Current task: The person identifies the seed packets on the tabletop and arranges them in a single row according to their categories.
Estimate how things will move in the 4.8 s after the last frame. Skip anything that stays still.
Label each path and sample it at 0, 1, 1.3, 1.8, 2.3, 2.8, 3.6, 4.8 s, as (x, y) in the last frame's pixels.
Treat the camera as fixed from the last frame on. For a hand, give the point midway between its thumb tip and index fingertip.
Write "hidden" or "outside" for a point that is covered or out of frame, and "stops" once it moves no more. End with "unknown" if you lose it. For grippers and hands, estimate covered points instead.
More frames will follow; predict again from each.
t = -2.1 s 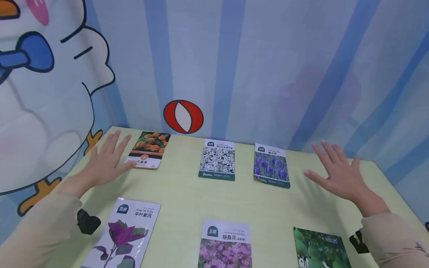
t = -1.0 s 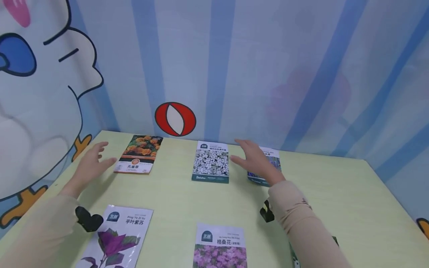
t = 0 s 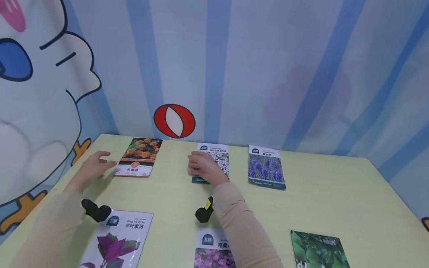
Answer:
orange marigold seed packet: (139, 157) (139, 157) (139, 159) (142, 162) (148, 158) (152, 170) (149, 181) (143, 181)
left hand: (121, 156) (131, 156) (129, 157) (131, 161) (141, 161) (146, 168) (142, 180) (164, 159)
right hand: (191, 152) (160, 164) (160, 166) (160, 169) (169, 170) (175, 183) (170, 190) (189, 173)

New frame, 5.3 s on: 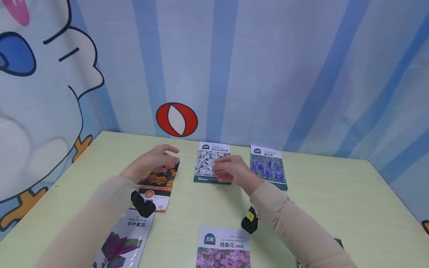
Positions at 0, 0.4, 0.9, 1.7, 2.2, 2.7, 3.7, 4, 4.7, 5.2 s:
white flower seed packet: (212, 162) (212, 162) (213, 163) (209, 159) (203, 160) (197, 171) (195, 185) stops
left hand: (182, 155) (189, 156) (196, 155) (195, 158) (189, 161) (182, 172) (178, 182) (176, 180) (192, 172) (207, 171)
right hand: (213, 162) (230, 159) (231, 158) (225, 158) (221, 161) (215, 170) (212, 183) (214, 184) (234, 170) (255, 169)

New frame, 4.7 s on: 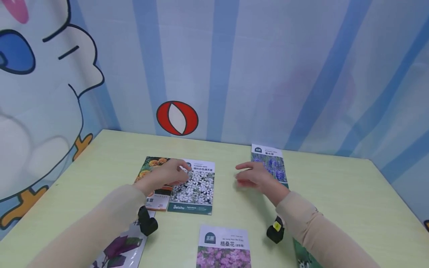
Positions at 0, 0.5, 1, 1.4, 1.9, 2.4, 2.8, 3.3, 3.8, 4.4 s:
lavender seed packet: (271, 165) (271, 165) (271, 165) (271, 165) (271, 165) (271, 165) (268, 166) (266, 160) (256, 158) (243, 172)
left hand: (192, 171) (207, 170) (224, 165) (232, 162) (241, 158) (246, 159) (246, 162) (245, 160) (236, 156) (224, 169)
right hand: (234, 169) (256, 168) (268, 165) (282, 162) (284, 161) (283, 160) (278, 161) (275, 156) (269, 153) (257, 167)

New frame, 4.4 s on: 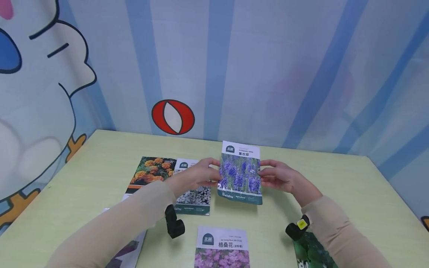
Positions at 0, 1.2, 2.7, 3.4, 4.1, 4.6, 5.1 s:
lavender seed packet: (240, 172) (231, 187) stops
purple perilla seed packet: (127, 253) (127, 253) (127, 253) (127, 253) (127, 253) (127, 253) (112, 248)
left hand: (222, 169) (214, 175) (148, 171) (103, 197) (106, 208) (110, 210) (111, 213)
right hand: (254, 166) (246, 179) (239, 181) (200, 200) (164, 225) (154, 225) (150, 225)

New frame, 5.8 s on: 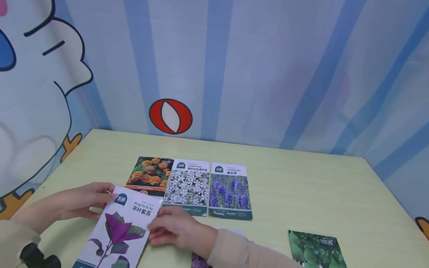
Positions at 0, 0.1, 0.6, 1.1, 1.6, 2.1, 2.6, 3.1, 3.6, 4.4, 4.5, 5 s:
purple perilla seed packet: (119, 234) (121, 229) (145, 210) (185, 189) (224, 183) (242, 185) (256, 183) (266, 187) (270, 190) stops
left hand: (125, 192) (130, 188) (148, 173) (176, 169) (204, 170) (221, 172) (234, 170) (241, 172) (246, 175) (238, 170) (233, 169) (207, 177)
right hand: (155, 216) (156, 215) (170, 200) (205, 182) (238, 174) (256, 175) (267, 174) (274, 179) (279, 182) (282, 185) stops

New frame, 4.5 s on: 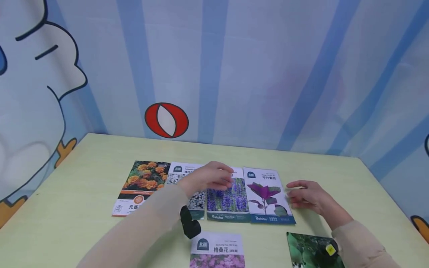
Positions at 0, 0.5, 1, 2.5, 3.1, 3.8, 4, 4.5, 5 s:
pink cosmos seed packet: (217, 261) (217, 261) (217, 261) (222, 254) (233, 228) (253, 192) (258, 186) (274, 182) (290, 186)
left hand: (231, 171) (205, 180) (182, 220) (203, 220) (211, 190) (231, 181) (236, 178) (250, 175) (266, 177)
right hand: (280, 186) (277, 187) (274, 203) (244, 226) (249, 219) (266, 185) (269, 180) (281, 175) (296, 180)

